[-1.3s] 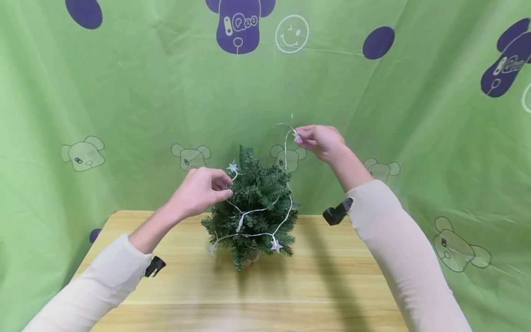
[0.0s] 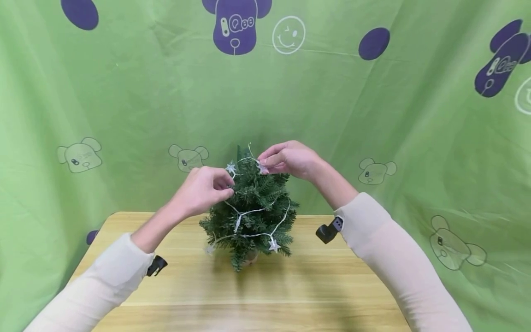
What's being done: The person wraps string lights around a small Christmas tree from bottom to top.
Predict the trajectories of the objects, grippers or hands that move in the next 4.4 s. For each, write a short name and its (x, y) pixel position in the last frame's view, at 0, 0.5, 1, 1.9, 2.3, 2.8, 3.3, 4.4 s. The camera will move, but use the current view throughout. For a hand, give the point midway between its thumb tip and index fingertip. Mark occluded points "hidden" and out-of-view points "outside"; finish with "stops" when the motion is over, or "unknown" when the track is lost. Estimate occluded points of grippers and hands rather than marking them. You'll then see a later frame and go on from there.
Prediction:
right hand: (274, 162) (276, 169) (275, 172) stops

